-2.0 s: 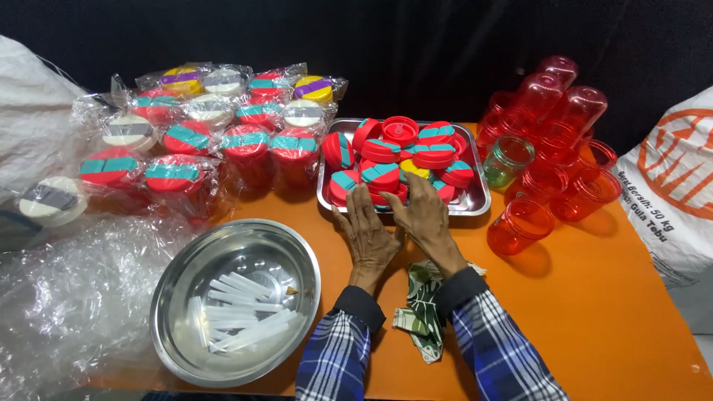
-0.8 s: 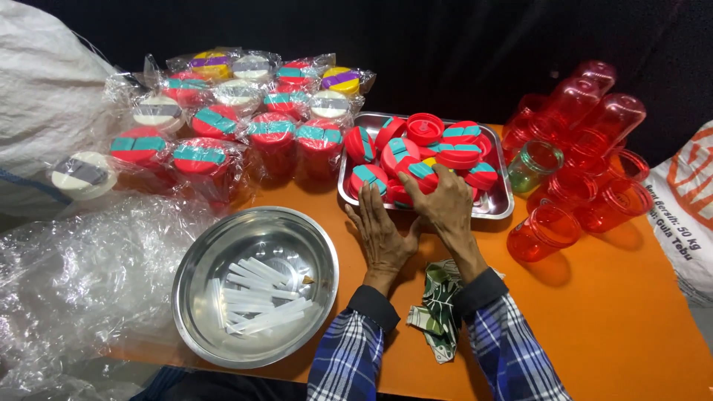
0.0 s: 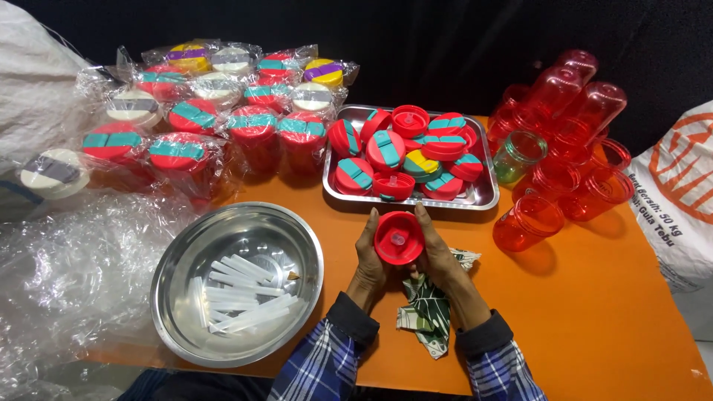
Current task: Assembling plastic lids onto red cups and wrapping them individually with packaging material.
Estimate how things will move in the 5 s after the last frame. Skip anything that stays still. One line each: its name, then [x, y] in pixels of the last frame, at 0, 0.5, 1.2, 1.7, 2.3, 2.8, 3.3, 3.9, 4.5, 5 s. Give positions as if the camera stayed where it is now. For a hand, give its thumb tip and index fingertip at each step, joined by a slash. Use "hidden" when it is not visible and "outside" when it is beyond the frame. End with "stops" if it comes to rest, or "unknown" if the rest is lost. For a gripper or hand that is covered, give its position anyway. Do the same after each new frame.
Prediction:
red lid with teal strip: [399, 237] [386, 228] [390, 237] [381, 222] [378, 224] [388, 234] [392, 235] [394, 224] [398, 221] [388, 220]
green and white patterned cloth: [430, 303] [437, 292] [410, 217] [395, 234] [401, 231] [397, 228] [408, 216] [407, 223] [409, 218] [397, 234]
left hand: [370, 216]/[400, 216] [364, 208]/[391, 211] [376, 208]/[397, 208] [356, 204]/[397, 206] [350, 203]/[377, 206] [382, 209]/[401, 211] [379, 207]/[401, 207] [380, 206]/[404, 210] [395, 223]/[406, 216] [364, 199]/[393, 214]
right hand: [418, 206]/[393, 227] [411, 327]/[414, 283] [390, 241]/[403, 228] [380, 293]/[375, 245] [424, 236]/[414, 225] [395, 253]/[394, 247] [402, 281]/[390, 227] [400, 286]/[396, 246] [406, 248]/[402, 240] [404, 250]/[403, 258]

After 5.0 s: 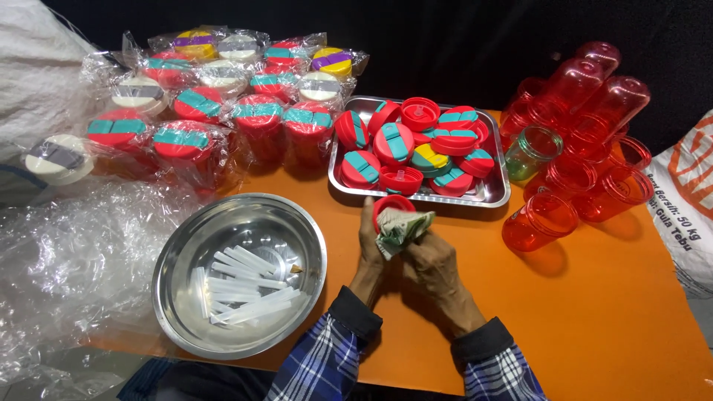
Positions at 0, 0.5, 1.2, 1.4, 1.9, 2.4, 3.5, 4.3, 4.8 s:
red lid with teal strip: [392, 214] [380, 204] [403, 225] [415, 226] [405, 217] [407, 216] [414, 239] [416, 234] [382, 214]
green and white patterned cloth: [401, 228] [396, 233] [418, 184] [440, 192] [421, 203] [375, 231] [418, 197] [437, 225] [402, 224]
left hand: [368, 192]/[397, 208] [353, 189]/[382, 193] [399, 205]/[410, 210] [406, 209]/[418, 217] [387, 199]/[394, 203] [386, 196]/[408, 211] [404, 208]/[429, 215] [410, 207]/[429, 215] [360, 196]/[390, 198]
right hand: [407, 245]/[406, 253] [404, 259]/[402, 258] [424, 227]/[428, 211] [454, 202]/[445, 205] [434, 222]/[432, 211] [396, 251]/[374, 229] [437, 203]/[425, 234] [424, 213]/[420, 195] [396, 239]/[388, 218]

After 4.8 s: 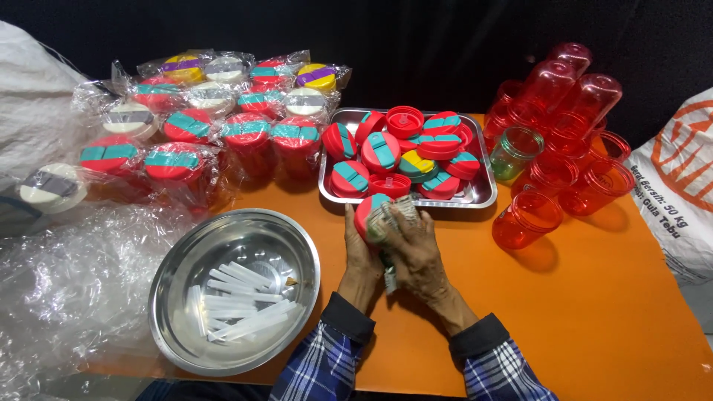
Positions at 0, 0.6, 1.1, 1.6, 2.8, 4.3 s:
red lid with teal strip: [373, 217] [396, 228] [387, 213] [409, 243] [406, 230] [396, 235]
green and white patterned cloth: [392, 226] [419, 235] [385, 225] [419, 249] [410, 255] [477, 275]
left hand: [350, 201]/[381, 201] [370, 203]/[398, 203] [372, 213]/[385, 204] [407, 218]/[423, 239] [413, 222]/[407, 219] [422, 251]/[400, 210]
right hand: [387, 241]/[378, 221] [422, 209]/[409, 206] [390, 246]/[374, 227] [434, 223]/[419, 206] [433, 223]/[420, 212] [448, 282]/[465, 260]

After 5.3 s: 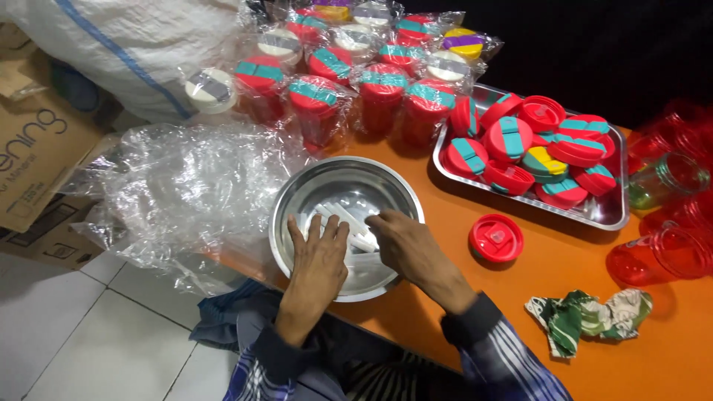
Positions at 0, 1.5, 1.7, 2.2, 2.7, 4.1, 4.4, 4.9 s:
red lid with teal strip: [496, 239] [496, 239] [499, 238] [482, 229] [486, 239] stops
translucent plastic straw: hidden [554, 225] [537, 219] [521, 220] [539, 219] [512, 225] [506, 225] [506, 227]
left hand: [339, 264]/[346, 227] [527, 287]/[495, 221] [520, 272]/[496, 213] [505, 256]/[487, 201] [508, 268]/[497, 217] [495, 241]/[499, 231] [495, 239]/[499, 234] [495, 238]/[495, 236]
right hand: [384, 233]/[372, 228] [546, 229]/[553, 226] [528, 228]/[533, 227] [516, 230]/[518, 226] [530, 224]/[532, 218] [501, 230]/[502, 223] [497, 230]/[502, 228] [498, 231]/[504, 231]

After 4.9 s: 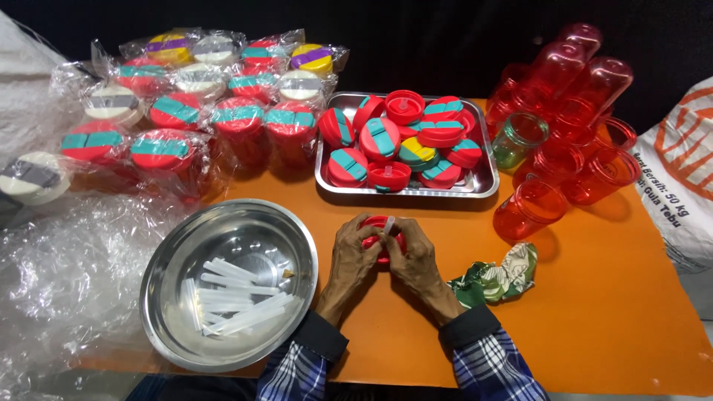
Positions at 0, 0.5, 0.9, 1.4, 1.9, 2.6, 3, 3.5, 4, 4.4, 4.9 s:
red lid with teal strip: [381, 241] [380, 239] [380, 238] [381, 238] [380, 238] [378, 238] [379, 237] [380, 237] [376, 242] [378, 239] [363, 233]
green and white patterned cloth: [496, 278] [496, 278] [496, 278] [496, 278] [496, 278] [496, 278] [496, 278] [496, 278] [496, 278] [479, 283] [406, 240]
translucent plastic straw: [388, 227] [385, 229] [384, 232] [384, 231] [384, 232] [385, 232] [384, 232] [381, 228] [379, 232] [382, 230] [354, 210]
left hand: [384, 239]/[384, 237] [386, 240]/[386, 235] [385, 237]/[385, 234] [384, 239]/[384, 235] [384, 239]/[383, 236] [382, 238]/[384, 233] [379, 239]/[384, 233] [384, 240]/[381, 228] [398, 269]/[367, 210] [395, 263]/[367, 217] [382, 245]/[359, 220]
right hand: [383, 233]/[387, 232] [381, 235]/[382, 229] [380, 237]/[384, 233] [377, 235]/[386, 235] [375, 237]/[385, 235] [376, 236]/[384, 234] [374, 235]/[385, 236] [373, 235]/[383, 227] [428, 285]/[432, 258] [466, 312]/[467, 274] [406, 249]/[403, 240]

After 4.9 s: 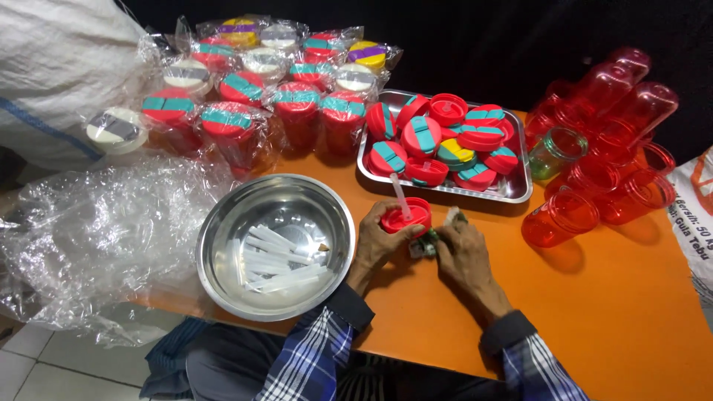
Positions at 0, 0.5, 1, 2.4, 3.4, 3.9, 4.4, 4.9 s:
red lid with teal strip: [405, 218] [408, 218] [417, 223] [414, 233] [418, 227] [412, 216] [419, 220] [418, 219]
green and white patterned cloth: [439, 234] [475, 216] [444, 207] [428, 226] [457, 214] [495, 197] [446, 201] [433, 203]
translucent plastic straw: [400, 196] [415, 191] [430, 222] [446, 232] [433, 225] [438, 202] [453, 205] [451, 203]
left hand: [423, 231]/[402, 207] [413, 217]/[399, 197] [429, 230]/[412, 203] [405, 200]/[426, 222] [408, 203]/[423, 214] [412, 212]/[404, 206] [436, 234]/[408, 204] [433, 227]/[410, 203]
right hand: [438, 243]/[437, 233] [478, 208]/[488, 207] [456, 217]/[457, 203] [437, 228]/[440, 214] [468, 221]/[470, 208] [505, 207]/[521, 197] [452, 220]/[453, 208] [443, 221]/[434, 213]

